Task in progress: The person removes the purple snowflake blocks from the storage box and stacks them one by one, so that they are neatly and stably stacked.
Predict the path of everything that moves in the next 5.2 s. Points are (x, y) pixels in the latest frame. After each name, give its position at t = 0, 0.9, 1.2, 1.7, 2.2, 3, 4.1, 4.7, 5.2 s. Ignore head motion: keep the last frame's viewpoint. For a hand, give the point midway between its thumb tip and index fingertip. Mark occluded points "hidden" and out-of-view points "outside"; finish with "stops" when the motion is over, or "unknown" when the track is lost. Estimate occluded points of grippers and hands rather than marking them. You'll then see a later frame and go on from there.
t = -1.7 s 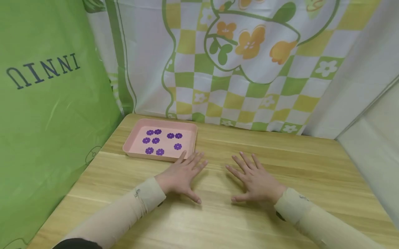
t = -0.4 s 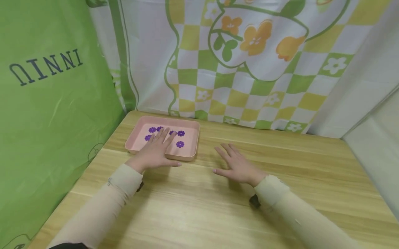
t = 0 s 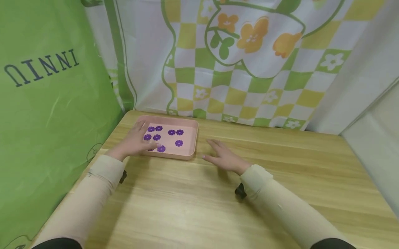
pink storage tray: (163, 137) (162, 137) (163, 137) (173, 141) (185, 145) (202, 154) (208, 159) stops
purple snowflake block: (179, 143) (179, 143) (180, 143) (190, 147) (202, 152) (218, 162) (223, 166) stops
purple snowflake block: (161, 149) (161, 149) (162, 149) (172, 153) (183, 158) (200, 168) (205, 173) stops
purple snowflake block: (150, 148) (150, 148) (151, 147) (161, 152) (172, 156) (188, 166) (193, 171) stops
left hand: (158, 133) (137, 131) (137, 133) (146, 138) (157, 144) (172, 155) (182, 158) stops
right hand: (208, 147) (196, 143) (197, 143) (209, 148) (222, 154) (240, 165) (247, 170) (249, 170) (236, 154)

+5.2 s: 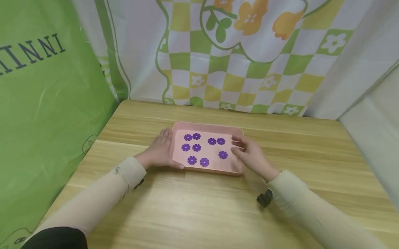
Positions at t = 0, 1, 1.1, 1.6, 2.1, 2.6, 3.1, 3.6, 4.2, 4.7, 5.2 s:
purple snowflake block: (223, 155) (222, 154) (222, 154) (222, 154) (225, 147) (244, 140) (261, 144) (268, 145) stops
right hand: (234, 143) (224, 153) (224, 153) (225, 153) (230, 144) (248, 138) (266, 142) (273, 144) stops

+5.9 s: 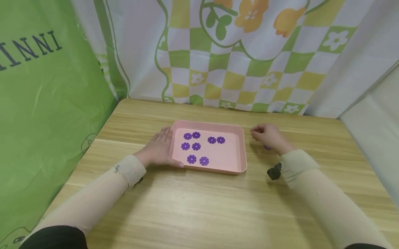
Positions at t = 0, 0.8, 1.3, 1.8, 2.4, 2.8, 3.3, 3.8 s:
purple snowflake block: (204, 161) (204, 161) (204, 161) (204, 160) (206, 160) (212, 156) (228, 142) (248, 134)
right hand: (253, 132) (213, 149) (208, 157) (207, 162) (211, 157) (218, 152) (233, 140) (254, 132)

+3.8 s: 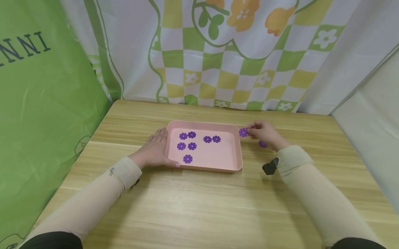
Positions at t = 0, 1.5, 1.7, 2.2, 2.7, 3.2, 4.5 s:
purple snowflake block: (243, 132) (265, 142) stops
right hand: (249, 131) (270, 141) (270, 141) (270, 141) (269, 141) (269, 141) (259, 131)

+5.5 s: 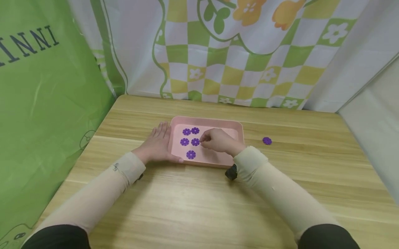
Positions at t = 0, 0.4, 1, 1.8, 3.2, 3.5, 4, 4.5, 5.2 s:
purple snowflake block: (191, 154) (191, 154) (191, 155) (191, 155) (205, 141) (218, 135) (233, 130) (250, 130) (262, 133)
right hand: (204, 144) (194, 154) (193, 156) (196, 156) (211, 138) (222, 132) (240, 128) (255, 128) (267, 132)

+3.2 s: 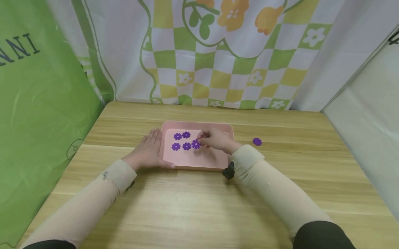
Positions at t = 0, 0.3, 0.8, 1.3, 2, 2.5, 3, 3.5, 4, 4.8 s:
purple snowflake block: (196, 144) (208, 137) (223, 132) (239, 131) (252, 134) (259, 137) (259, 140) stops
right hand: (201, 141) (212, 135) (229, 130) (244, 130) (256, 133) (263, 136) stops

